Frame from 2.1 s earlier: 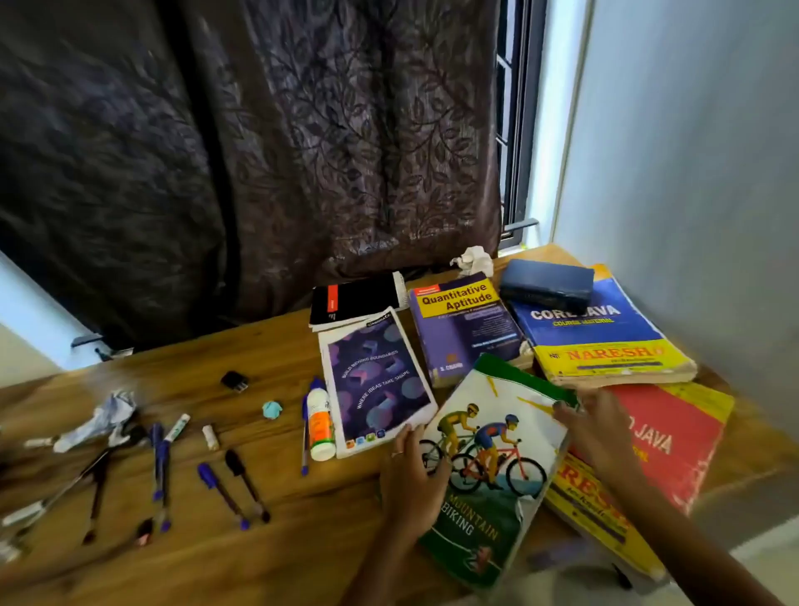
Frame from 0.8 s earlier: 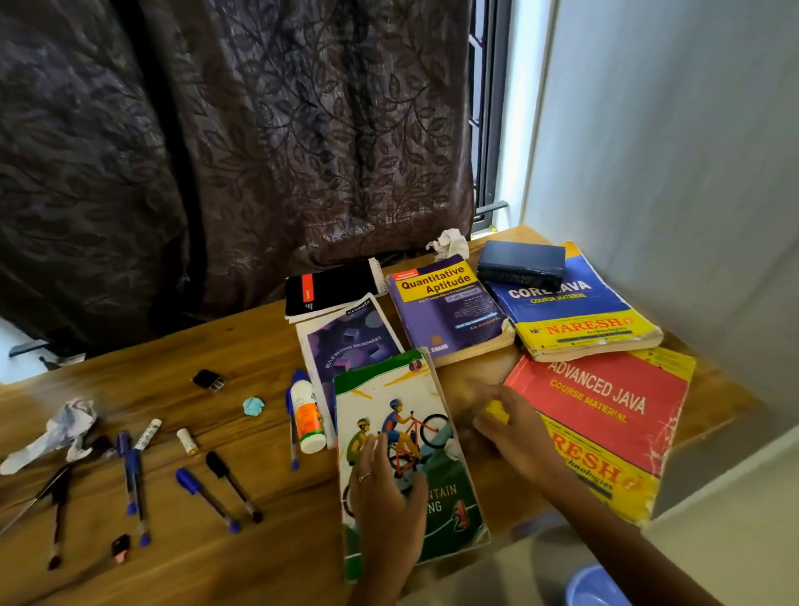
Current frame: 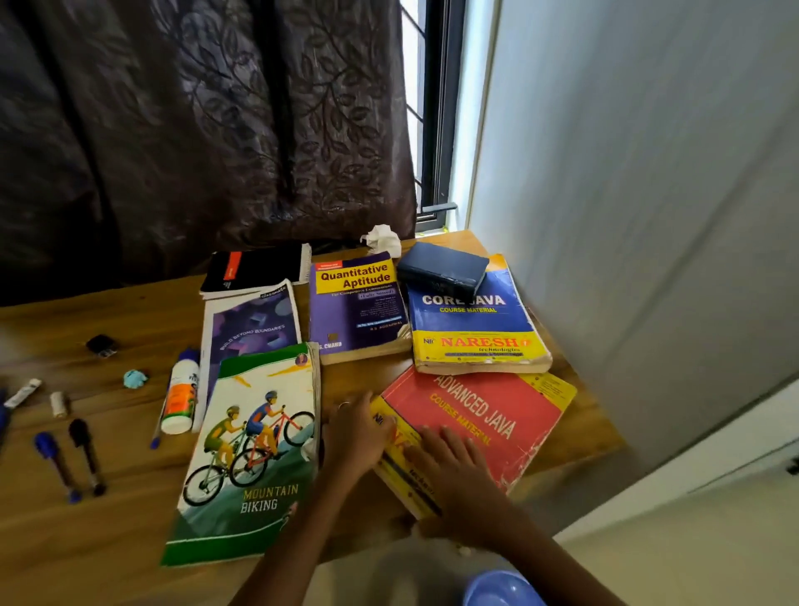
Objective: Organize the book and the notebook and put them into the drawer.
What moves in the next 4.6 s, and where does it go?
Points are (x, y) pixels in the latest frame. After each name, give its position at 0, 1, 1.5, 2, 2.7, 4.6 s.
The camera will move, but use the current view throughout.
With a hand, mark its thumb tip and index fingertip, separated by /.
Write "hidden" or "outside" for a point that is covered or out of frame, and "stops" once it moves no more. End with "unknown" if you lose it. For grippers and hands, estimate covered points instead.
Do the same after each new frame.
red and yellow Advanced Java book: (472, 431) (474, 433) (389, 463) (355, 446) (416, 410) hidden
blue and yellow Core Java book: (472, 317) (472, 317) (472, 318) (480, 331) (515, 374) (515, 374)
left hand: (393, 412)/(371, 385) (408, 417)/(408, 430) (300, 528)/(306, 526) (270, 476)/(270, 486) (343, 434)/(345, 436) unknown
right hand: (413, 532)/(406, 439) (467, 383)/(458, 357) (454, 357)/(440, 328) (461, 424)/(451, 383) (539, 399)/(530, 394) unknown

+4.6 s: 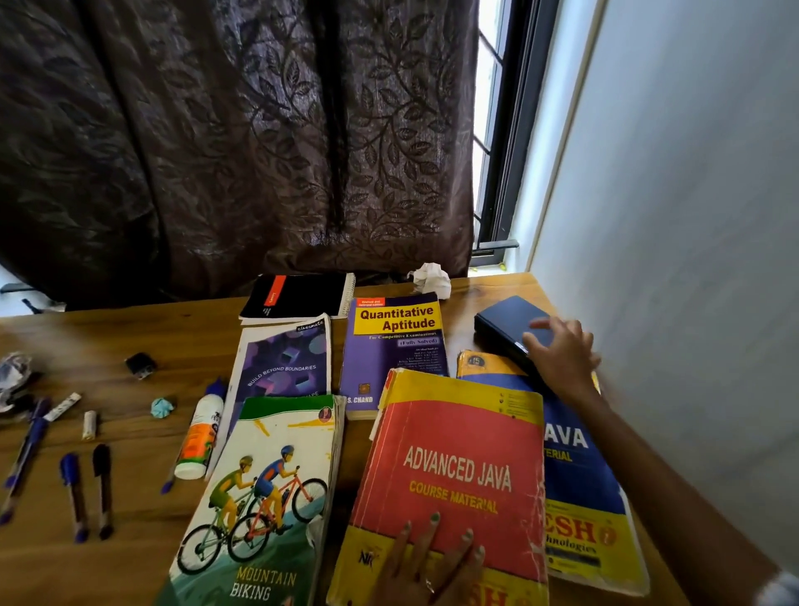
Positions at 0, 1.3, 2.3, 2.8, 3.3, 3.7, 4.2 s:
green Mountain Biking notebook: (260, 506) (260, 506) (260, 506) (260, 506) (264, 521) (274, 511) (269, 398)
small dark blue book: hidden (541, 282) (547, 421) (550, 430) stops

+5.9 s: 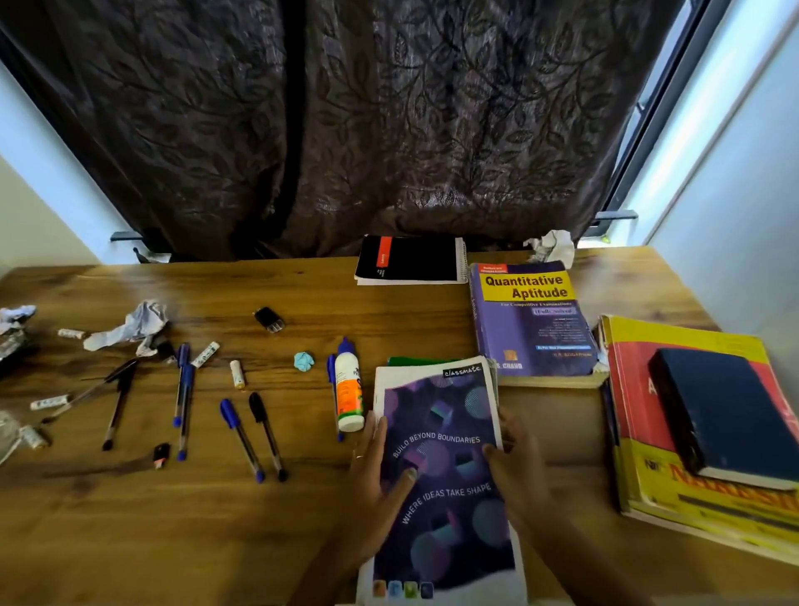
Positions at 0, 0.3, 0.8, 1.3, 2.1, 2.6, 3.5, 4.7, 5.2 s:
green Mountain Biking notebook: (412, 361) (412, 361) (412, 361) (412, 361) (412, 361) (412, 361) (412, 361) (441, 265) (438, 270)
purple and white Classmate notebook: (439, 481) (445, 474) (450, 458) (450, 458) (450, 458) (450, 458) (384, 468) (405, 370) (400, 369)
black spiral notepad: (411, 259) (411, 259) (411, 259) (412, 261) (423, 221) (464, 458) (453, 483) (474, 377) (472, 374)
purple Quantitative Aptitude book: (534, 321) (534, 321) (534, 321) (534, 321) (534, 321) (534, 321) (534, 321) (549, 332) (540, 356)
left hand: (416, 472)/(381, 414) (433, 455)/(413, 415) (451, 436)/(435, 402) (453, 453)/(436, 409) (432, 418)/(407, 372) (379, 412)/(390, 395) (433, 437)/(373, 405) (443, 335)/(430, 308) (435, 337)/(421, 309)
right hand: (483, 445)/(478, 409) (474, 436)/(499, 392) (447, 307)/(446, 290) (436, 266)/(467, 247) (450, 194)/(461, 188) (460, 373)/(447, 358) (509, 392)/(510, 343) (511, 303)/(520, 266) (503, 305)/(514, 272)

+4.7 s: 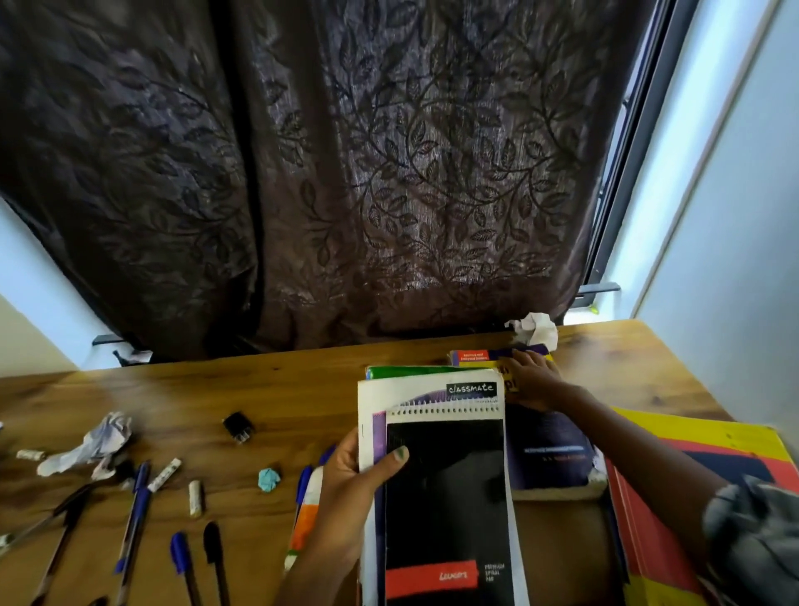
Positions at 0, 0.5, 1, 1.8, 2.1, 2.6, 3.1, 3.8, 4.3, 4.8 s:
green Mountain Biking notebook: (406, 371) (404, 375) (424, 412) hidden hidden hidden hidden hidden hidden hidden
purple and white Classmate notebook: (373, 494) (368, 492) (385, 525) (421, 514) (428, 515) (472, 508) (477, 517) (478, 530) stops
black spiral notepad: (446, 506) (445, 499) (460, 551) (493, 537) (504, 532) (552, 529) (548, 530) (556, 538) stops
purple Quantitative Aptitude book: (539, 425) (534, 452) (554, 559) hidden hidden hidden hidden outside stops
left hand: (406, 457)/(393, 424) (398, 460)/(386, 422) (422, 492)/(411, 466) (461, 509)/(412, 458) (471, 508)/(420, 455) (514, 512)/(458, 449) (499, 524)/(452, 477) outside outside outside
right hand: (493, 396)/(501, 353) (487, 398)/(497, 358) (506, 429)/(495, 426) (500, 508)/(532, 454) (512, 504)/(529, 444) (558, 501)/(569, 442) (561, 514)/(576, 462) outside outside outside

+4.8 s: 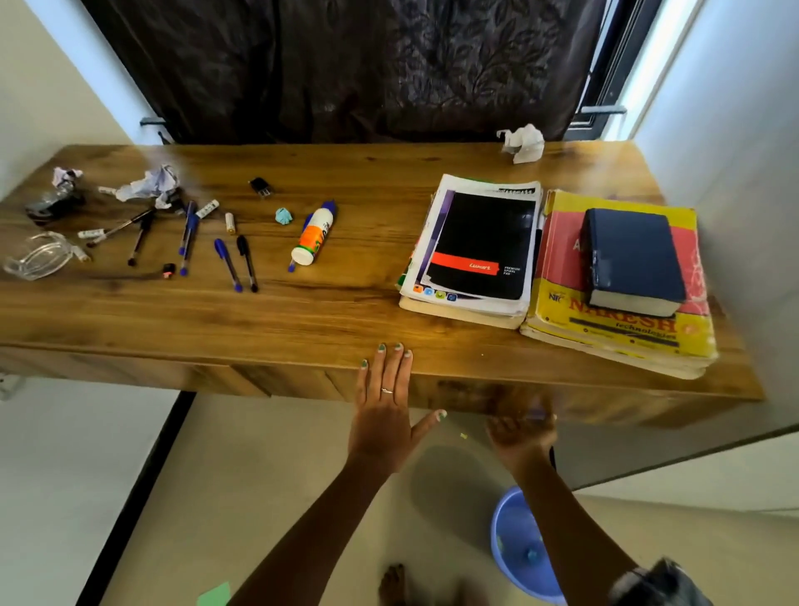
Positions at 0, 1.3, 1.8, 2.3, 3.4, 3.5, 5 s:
purple and white Classmate notebook: (428, 244) (428, 244) (428, 244) (428, 244) (416, 262) (408, 275) hidden
black spiral notepad: (482, 242) (482, 242) (482, 242) (482, 242) (470, 264) (464, 276) hidden
wooden desk drawer: (468, 395) (448, 469) (441, 487) stops
left hand: (443, 409)/(404, 360) (435, 503)/(431, 457) outside (416, 369)/(425, 360) (442, 298)/(416, 310) (438, 316)/(414, 324) unknown
right hand: (544, 405)/(506, 395) (498, 573)/(490, 535) outside (505, 410)/(498, 382) (473, 320)/(509, 277) (470, 337)/(503, 292) unknown

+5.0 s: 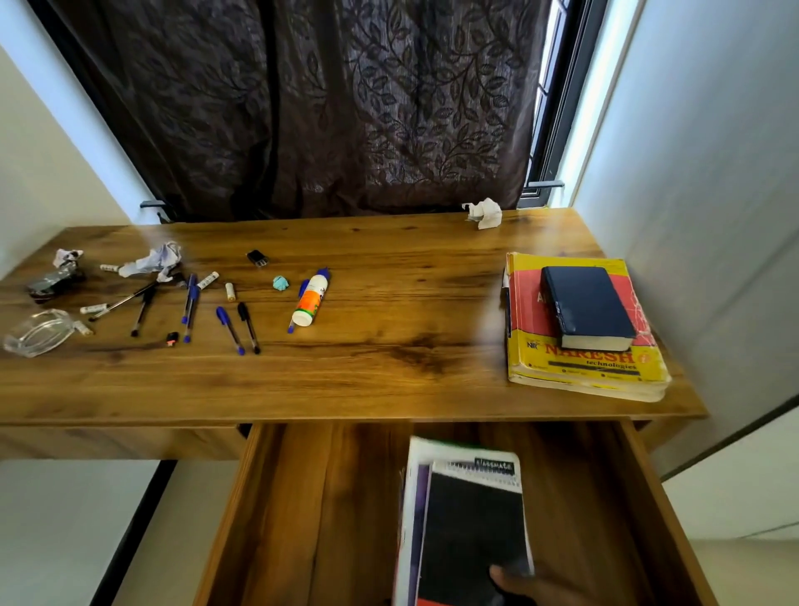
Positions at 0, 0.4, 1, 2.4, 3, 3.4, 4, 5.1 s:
red and yellow Advanced Java book: (582, 322) (582, 322) (582, 322) (582, 322) (582, 322) (582, 322) (584, 327) (576, 396)
small dark blue book: (587, 305) (587, 305) (587, 305) (587, 305) (587, 305) (587, 305) (589, 308) (582, 377)
purple and white Classmate notebook: hidden hidden (401, 444) (401, 468) (359, 462) (367, 491) stops
black spiral notepad: hidden hidden (458, 512) (458, 537) (411, 534) (408, 513) stops

